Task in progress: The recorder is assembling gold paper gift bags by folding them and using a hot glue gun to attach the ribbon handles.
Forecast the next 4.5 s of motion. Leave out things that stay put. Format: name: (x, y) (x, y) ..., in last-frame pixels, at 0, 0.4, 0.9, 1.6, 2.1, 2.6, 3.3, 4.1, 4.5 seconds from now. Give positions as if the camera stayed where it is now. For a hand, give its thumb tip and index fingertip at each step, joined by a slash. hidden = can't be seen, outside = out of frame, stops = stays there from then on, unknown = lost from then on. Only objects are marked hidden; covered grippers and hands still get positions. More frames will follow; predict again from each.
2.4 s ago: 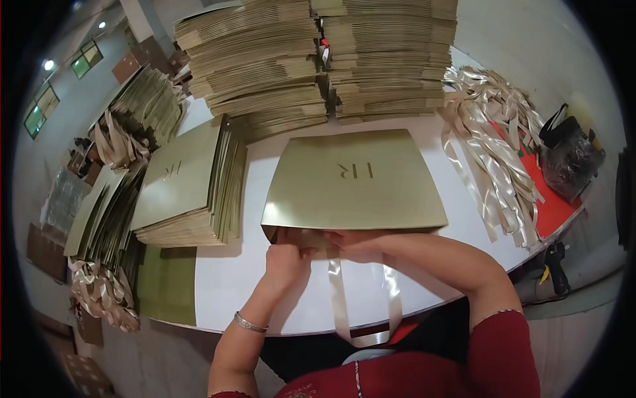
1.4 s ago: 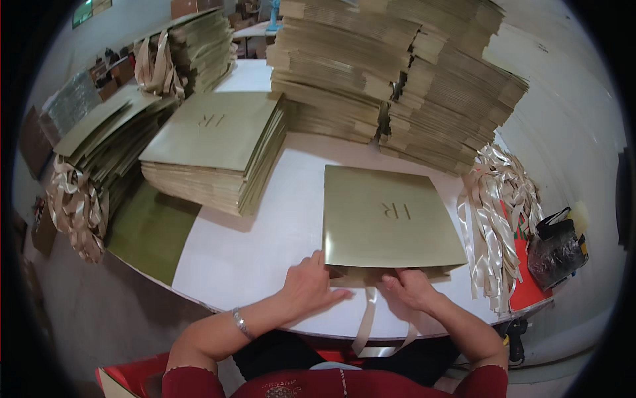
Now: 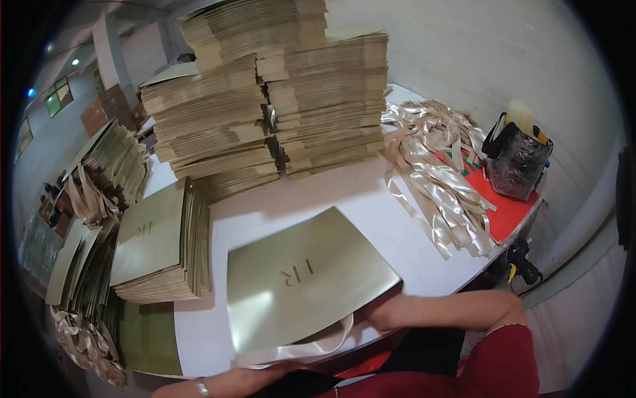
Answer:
gold paper gift bag: (303, 284) (313, 268) (288, 241) (296, 240) (300, 237) (300, 237) (304, 236) (308, 224) (310, 227)
champagne satin ribbon: hidden hidden hidden (396, 192) (394, 227) (338, 304) (376, 322) (369, 334) (371, 343)
left hand: (309, 361)/(310, 334) (259, 333)/(259, 311) (257, 323)/(263, 319) (277, 259)/(283, 235) (392, 296)/(394, 283) (244, 362)/(246, 365) (328, 310)/(329, 292) (343, 240)/(342, 242) (344, 242)/(342, 246)
right hand: (366, 314)/(362, 305) (394, 303)/(386, 283) (373, 286)/(375, 284) (412, 221)/(414, 216) (388, 271)/(381, 264) (416, 226)/(409, 225) (360, 288)/(358, 296) (360, 250)/(363, 258) (351, 259)/(354, 269)

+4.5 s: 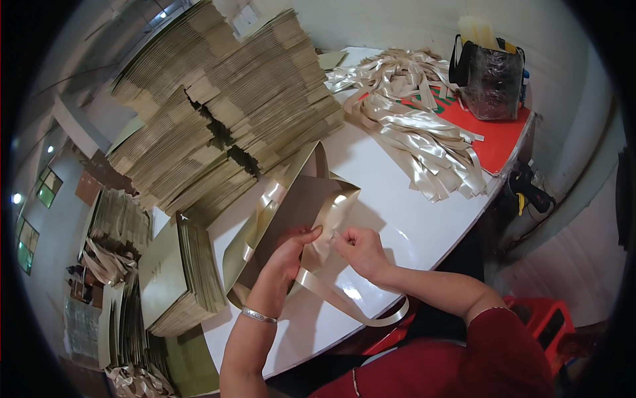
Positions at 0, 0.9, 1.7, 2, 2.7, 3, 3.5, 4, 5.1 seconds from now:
gold paper gift bag: (286, 221) (277, 232) (268, 238) (269, 231) (265, 235) (272, 234) (289, 235) (287, 209) (296, 205)
champagne satin ribbon: (373, 320) (346, 303) (346, 363) (355, 351) (347, 351) (349, 351) (356, 344) (356, 344) (367, 318)
left hand: (320, 225)/(322, 229) (321, 246)/(310, 244) (313, 320)/(317, 322) (283, 290)/(288, 286) (279, 279)/(286, 287) (283, 291)/(289, 296) (282, 313)/(281, 304) (292, 275)/(289, 268) (302, 272)/(301, 264)
right hand: (333, 239)/(342, 248) (345, 241)/(349, 226) (313, 316)/(312, 309) (274, 265)/(284, 259) (268, 269)/(276, 271) (290, 280)/(288, 281) (377, 262)/(374, 249) (355, 260)/(349, 254) (337, 289)/(330, 288)

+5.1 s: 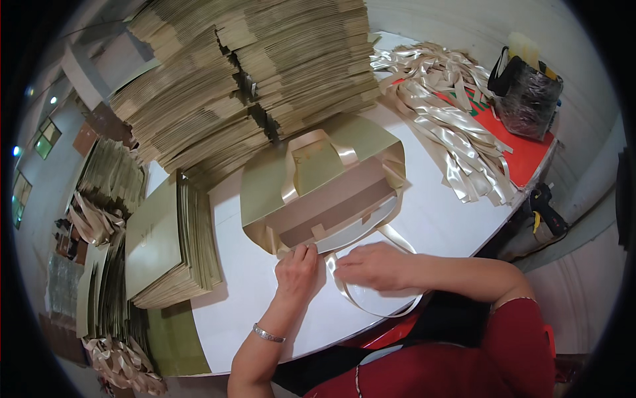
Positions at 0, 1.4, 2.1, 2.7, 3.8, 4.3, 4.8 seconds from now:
gold paper gift bag: (322, 181) (321, 186) (323, 189) (324, 190) (321, 194) (320, 196) (319, 199)
champagne satin ribbon: (383, 314) (380, 340) stops
black hot glue gun: (547, 209) (547, 209) (538, 227) (428, 248) (379, 243) (386, 244) (385, 241)
left hand: (314, 255)/(315, 247) (358, 229)/(352, 222) (366, 225)/(368, 223) (364, 225)/(365, 212) (315, 278)/(315, 278) stops
right hand: (353, 280)/(346, 277) (424, 259)/(417, 245) (514, 242)/(520, 219) (420, 283)/(419, 269) (386, 279)/(379, 265) (406, 277)/(393, 272) (396, 280)/(382, 262)

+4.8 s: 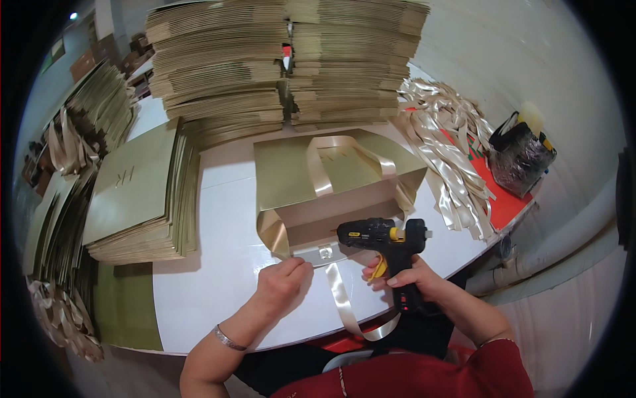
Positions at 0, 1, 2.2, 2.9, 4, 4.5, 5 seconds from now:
gold paper gift bag: (336, 189) (338, 187) (332, 172) (346, 170) (344, 173) (340, 172) (336, 172)
black hot glue gun: (390, 244) (461, 227) (514, 254) stops
left hand: (304, 270)/(306, 269) (304, 273)/(307, 274) (259, 219)/(252, 214) (338, 251)/(334, 233) (337, 226)/(330, 216) (314, 232)/(312, 214) (316, 227)/(314, 223)
right hand: (390, 283)/(376, 265) (469, 261)/(442, 249) (390, 192)/(396, 190) (358, 218)/(366, 205) (360, 225)/(363, 201) (376, 221)/(369, 203) (329, 254)/(321, 239)

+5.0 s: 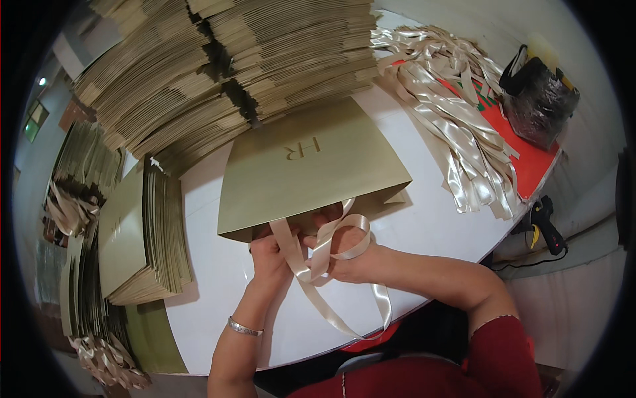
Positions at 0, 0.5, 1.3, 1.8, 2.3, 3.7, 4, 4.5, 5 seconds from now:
gold paper gift bag: (310, 167) (310, 172) (308, 178) (308, 175) (306, 182) (301, 199) (301, 203) (237, 176) (78, 292)
left hand: (299, 236)/(298, 231) (284, 233)/(288, 234) (315, 248)/(301, 234) (310, 264)/(293, 240) (290, 282)/(285, 270) (250, 273)/(248, 271) (217, 271)/(223, 263) (245, 286)/(237, 270) (89, 333)/(88, 330)
right hand: (317, 265)/(309, 247) (321, 270)/(309, 255) (333, 243)/(330, 232) (368, 237)/(357, 230) (368, 251)/(359, 231) (414, 266)/(402, 254) (438, 169)/(431, 170) (354, 225)/(346, 209) (160, 281)/(139, 273)

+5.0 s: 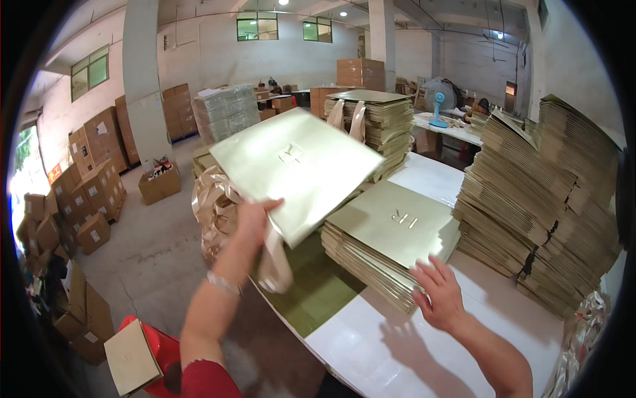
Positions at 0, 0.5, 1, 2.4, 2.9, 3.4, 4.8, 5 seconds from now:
gold paper gift bag: (296, 167) (283, 134) (283, 134) (283, 134) hidden hidden hidden hidden
gold paper gift bag: (396, 221) (401, 224) (461, 295) (504, 339) (496, 385) (496, 323) (498, 330) (498, 330)
champagne satin ribbon: hidden hidden hidden hidden hidden (542, 397) (482, 379) (473, 377)
left hand: (281, 200)/(275, 194) (283, 192)/(270, 179) (379, 287)/(385, 259) (484, 323)/(481, 318) (416, 393)/(426, 387) (437, 354)/(439, 356) (370, 366)/(365, 368) (352, 332)/(354, 331)
right hand: (416, 292)/(416, 270) (413, 272)/(419, 270) (459, 393)/(472, 373) (532, 374)/(533, 365) outside unknown

